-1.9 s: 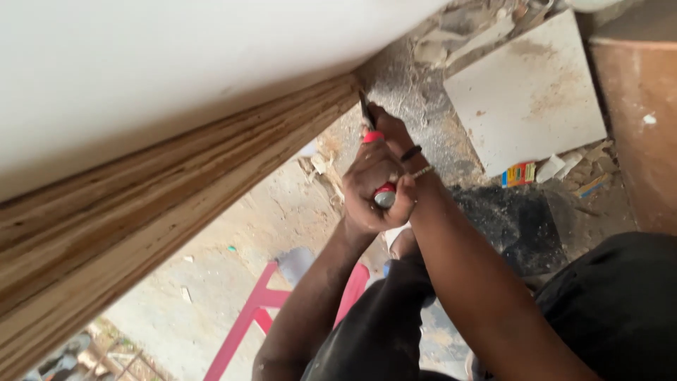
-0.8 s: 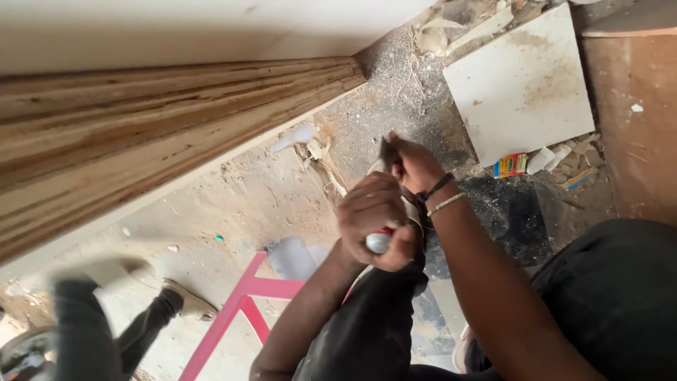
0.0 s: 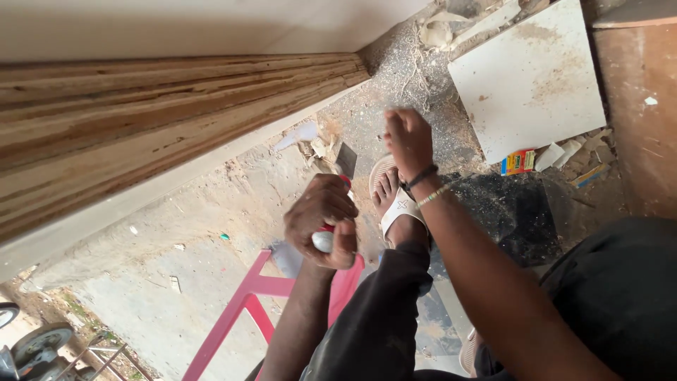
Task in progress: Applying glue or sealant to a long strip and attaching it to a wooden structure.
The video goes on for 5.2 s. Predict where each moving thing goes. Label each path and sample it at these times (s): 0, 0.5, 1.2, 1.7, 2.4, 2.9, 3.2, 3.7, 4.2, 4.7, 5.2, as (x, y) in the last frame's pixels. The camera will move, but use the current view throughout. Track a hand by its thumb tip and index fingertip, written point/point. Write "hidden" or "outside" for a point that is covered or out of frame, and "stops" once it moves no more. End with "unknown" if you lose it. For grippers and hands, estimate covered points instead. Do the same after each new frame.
chisel with red and blue handle: (343, 182) (375, 141) (377, 128) (383, 145) (415, 149) (373, 167) (387, 169) (397, 170) (440, 146) (438, 176) (511, 289)
left hand: (350, 210)/(349, 224) (406, 210)/(394, 212) (414, 176)/(405, 187) (419, 201)/(416, 203) (407, 208)/(406, 194) (384, 197)/(382, 182) (391, 203)/(391, 184) (401, 208)/(399, 192) (408, 155)/(395, 150) (346, 124)/(347, 148) (234, 272)/(215, 180)
right hand: (377, 119)/(379, 109) (386, 101)/(368, 118) (376, 104)/(367, 115) (383, 109)/(370, 127) (433, 106)/(417, 119) (402, 98)/(392, 92) (367, 118)/(376, 87) (373, 124)/(372, 93) (456, 111)/(427, 133) (439, 132)/(424, 167) (480, 242)/(465, 260)

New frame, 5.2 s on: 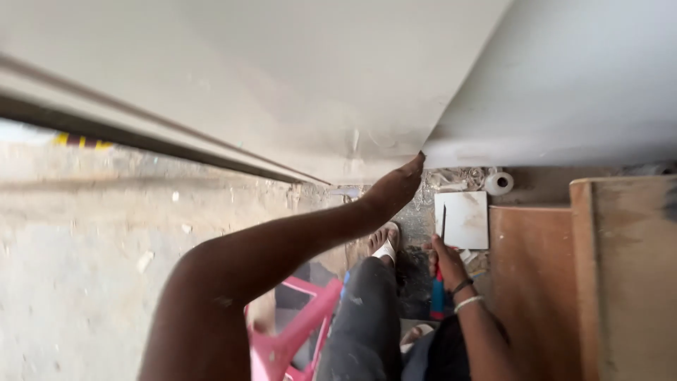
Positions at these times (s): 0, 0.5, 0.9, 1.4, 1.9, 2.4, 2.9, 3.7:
chisel with red and blue handle: (440, 265) (448, 345) (319, 351) outside outside outside outside outside
left hand: (398, 191)/(412, 170) outside outside outside outside outside outside outside
right hand: (435, 240)/(425, 254) (426, 322)/(417, 326) (282, 343)/(290, 339) outside outside outside outside outside

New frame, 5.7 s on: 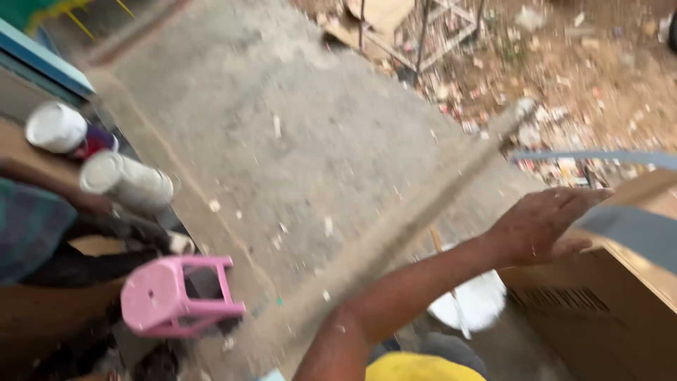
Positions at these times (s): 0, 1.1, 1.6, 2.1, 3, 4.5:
chisel with red and blue handle: hidden (340, 11) outside hidden hidden (374, 19)
long grey laminate strip: (635, 231) (473, 37) (409, 74) (383, 50) (369, 99) (382, 50)
left hand: (594, 246)/(616, 191) outside outside outside (333, 74)/(335, 68) (374, 43)/(375, 50)

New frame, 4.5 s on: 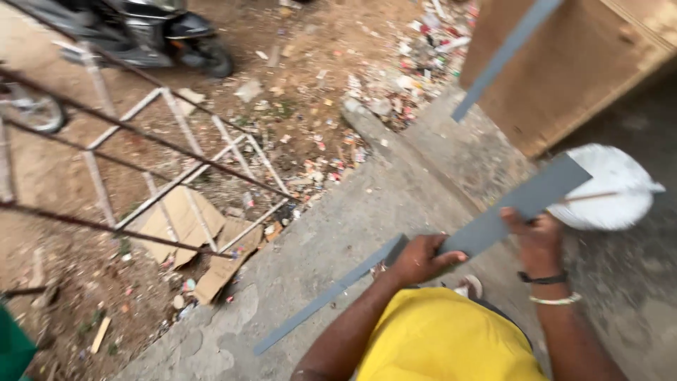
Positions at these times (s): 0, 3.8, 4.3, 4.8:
chisel with red and blue handle: (396, 251) (459, 241) (442, 242) (427, 232)
long grey laminate strip: (455, 246) (479, 256) (469, 259) (476, 267)
left hand: (462, 257)/(448, 254) (467, 261)/(460, 261) (456, 270)/(448, 269) (464, 269)/(458, 270)

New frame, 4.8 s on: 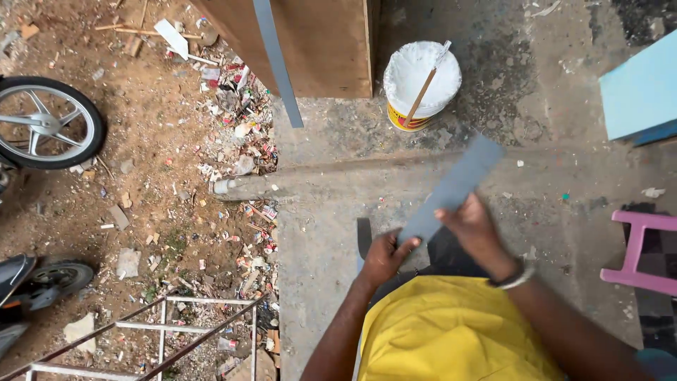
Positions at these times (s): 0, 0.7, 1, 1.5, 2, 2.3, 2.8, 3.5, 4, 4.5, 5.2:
chisel with red and blue handle: (365, 241) (367, 158) (373, 129) (373, 118) (372, 113) (373, 113) (373, 114) hidden hidden hidden hidden
long grey laminate strip: (418, 228) (389, 159) (388, 129) (389, 116) (387, 111) (385, 112) (385, 112) (385, 96) (406, 78) (434, 100) (487, 82)
wooden glue spreader stick: (427, 83) (427, 83) (439, 87) (451, 87) (444, 93) (431, 94) (424, 104) (450, 92) (460, 68) (483, 89) (540, 83)
left hand: (413, 238)/(412, 240) (388, 160)/(386, 170) (389, 133)/(385, 141) (392, 116)/(392, 126) (389, 110)/(389, 121) (388, 112)/(388, 123) (387, 113)/(388, 124) (387, 98)/(389, 108) (409, 78)/(409, 89) (438, 102)/(431, 111) (495, 81)/(490, 96)
right hand: (451, 201)/(453, 190) (422, 136)/(422, 139) (418, 138)/(420, 145) (474, 111)/(478, 108) (456, 116)/(459, 118) (443, 130)/(444, 130) (440, 143)/(434, 146) (469, 129)/(456, 136) (481, 108)/(457, 119) (511, 135)/(495, 138) (593, 122)/(585, 121)

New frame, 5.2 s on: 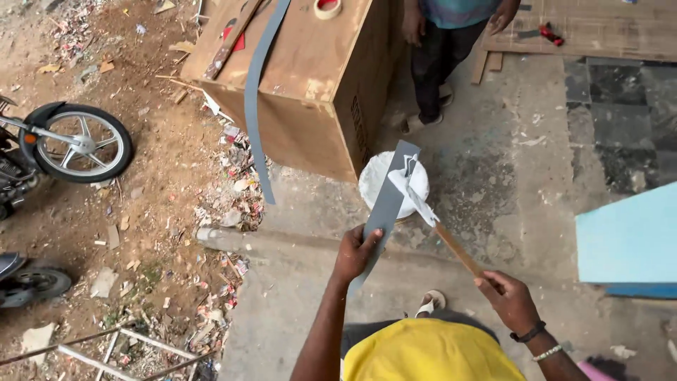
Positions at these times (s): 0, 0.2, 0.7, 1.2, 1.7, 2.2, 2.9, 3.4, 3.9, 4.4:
long grey laminate strip: (376, 228) (383, 214) (374, 204) (366, 193) (380, 187) (376, 184) (374, 184) (377, 183) (379, 185) (377, 190)
wooden glue spreader stick: (442, 231) (451, 224) (449, 200) (429, 224) (457, 176) (442, 177) (461, 172) (497, 145) (471, 138) (449, 154)
left hand: (378, 231)/(380, 238) (387, 217)/(388, 224) (377, 205)/(380, 211) (373, 184)/(378, 188) (387, 177)/(390, 181) (383, 180)/(384, 184) (380, 179)/(384, 180) (384, 175)/(388, 178) (387, 180)/(389, 184) (383, 185)/(386, 186)
right hand: (478, 281)/(479, 275) (492, 272)/(493, 268) (481, 241)/(459, 257) (467, 266)/(454, 280) (495, 223)/(496, 209) (473, 231)/(474, 217) (506, 216)/(508, 197) (534, 192)/(545, 175) (504, 189)/(509, 170) (480, 198)/(487, 181)

